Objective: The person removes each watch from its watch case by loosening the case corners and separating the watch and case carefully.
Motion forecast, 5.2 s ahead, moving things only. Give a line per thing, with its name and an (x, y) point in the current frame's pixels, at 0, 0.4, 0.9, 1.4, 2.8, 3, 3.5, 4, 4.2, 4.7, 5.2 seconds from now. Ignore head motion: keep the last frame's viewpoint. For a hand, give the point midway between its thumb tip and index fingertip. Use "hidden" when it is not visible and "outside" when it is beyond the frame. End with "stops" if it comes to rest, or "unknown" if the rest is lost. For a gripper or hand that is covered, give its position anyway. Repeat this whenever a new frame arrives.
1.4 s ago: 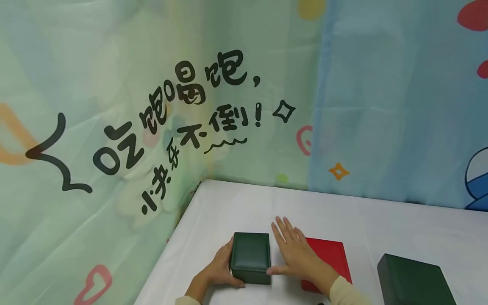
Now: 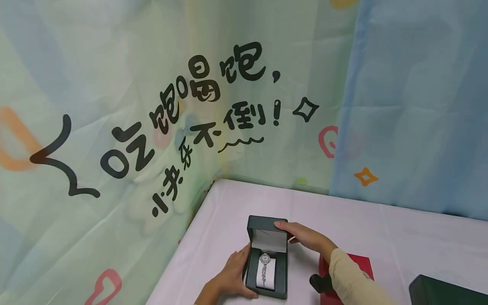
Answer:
silver bracelet watch: (265, 265) (265, 265) (265, 265) (265, 265) (275, 251) (284, 253) (291, 257) (295, 257) (298, 259) (301, 260) (301, 259)
white watch cushion: (266, 274) (266, 274) (266, 274) (265, 271) (275, 259) (283, 261) (291, 263) (293, 263) stops
left hand: (270, 259) (269, 258) (263, 251) (278, 260) (291, 246) (296, 247) (304, 253) (305, 257) stops

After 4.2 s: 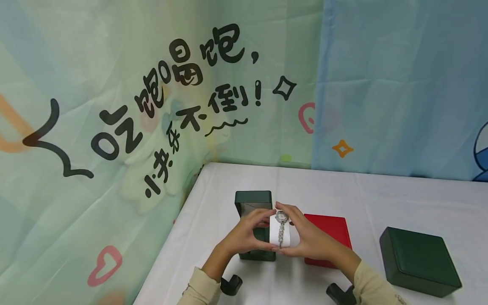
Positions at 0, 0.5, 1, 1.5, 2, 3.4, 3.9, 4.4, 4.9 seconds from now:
silver bracelet watch: (282, 224) (285, 224) (285, 223) (289, 225) (290, 222) (281, 224) (281, 239) (278, 248) (278, 248)
white watch cushion: (280, 230) (280, 231) (281, 229) (283, 231) (278, 224) (252, 229) (256, 232) (257, 233) (258, 236)
left hand: (290, 223) (290, 224) (290, 222) (292, 225) (289, 218) (264, 222) (268, 226) stops
right hand: (289, 221) (292, 221) (293, 221) (291, 220) (292, 215) (295, 233) (293, 241) (272, 225) (273, 229)

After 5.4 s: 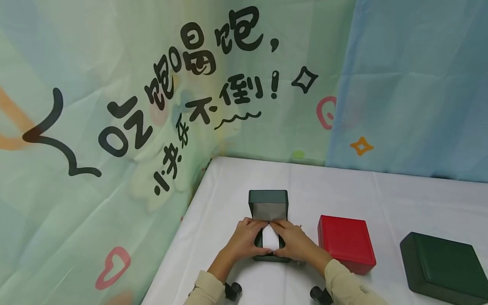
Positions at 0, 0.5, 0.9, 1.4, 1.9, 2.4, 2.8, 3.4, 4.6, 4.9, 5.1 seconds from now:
small dark green watch box: (270, 229) (270, 229) (270, 229) (270, 229) (270, 229) (271, 230) (271, 234) (272, 236) stops
left hand: (284, 231) (278, 227) (269, 228) (271, 231) (271, 231) (271, 231) (272, 231) (274, 231) (279, 223) (314, 224) (337, 231)
right hand: (287, 232) (286, 233) (287, 233) (286, 233) (296, 210) (289, 194) (289, 204) (290, 225) (301, 230) (331, 225) (348, 228)

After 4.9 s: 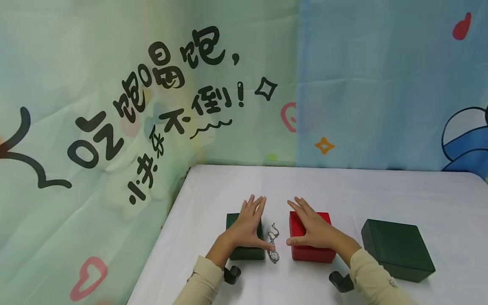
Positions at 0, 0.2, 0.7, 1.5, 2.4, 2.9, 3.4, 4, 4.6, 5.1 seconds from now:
left hand: (284, 218) (305, 222) (315, 227) (309, 231) stops
right hand: (299, 217) (314, 218) (327, 227) (329, 231) (329, 224) (328, 214) (327, 192) (335, 200) (322, 234) (323, 237)

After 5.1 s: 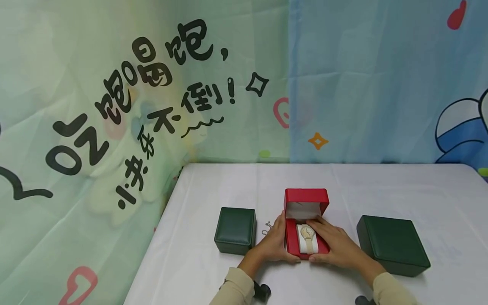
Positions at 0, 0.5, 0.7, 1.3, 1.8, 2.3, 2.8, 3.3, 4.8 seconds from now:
gold watch with cream strap: (307, 235) (307, 235) (306, 234) (305, 237) (302, 230) (300, 234) (294, 233) (296, 233) (301, 236)
white watch cushion: (307, 240) (306, 239) (306, 238) (305, 238) (302, 231) (299, 235) (295, 234) (295, 236) (298, 238)
right hand: (318, 233) (317, 231) (317, 231) (316, 230) (315, 224) (310, 225) (305, 223) (307, 224) (306, 227)

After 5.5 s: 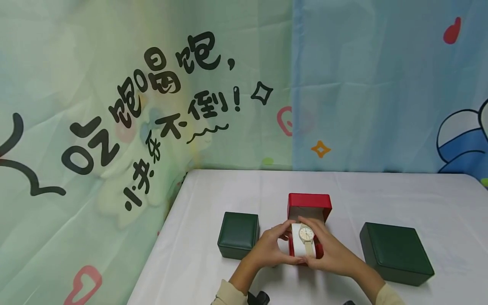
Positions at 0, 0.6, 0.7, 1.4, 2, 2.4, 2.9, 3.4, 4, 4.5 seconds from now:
gold watch with cream strap: (307, 236) (308, 238) (309, 239) (310, 239) (309, 234) (311, 235) (313, 236) (314, 236) (318, 230) (324, 236)
white watch cushion: (302, 241) (303, 243) (304, 243) (303, 243) (302, 238) (303, 240) (304, 241) (304, 241) (305, 243) (308, 249)
right hand: (310, 232) (310, 235) (310, 237) (312, 237) (314, 229) (316, 229) (318, 231) (319, 231) (326, 223) (329, 228)

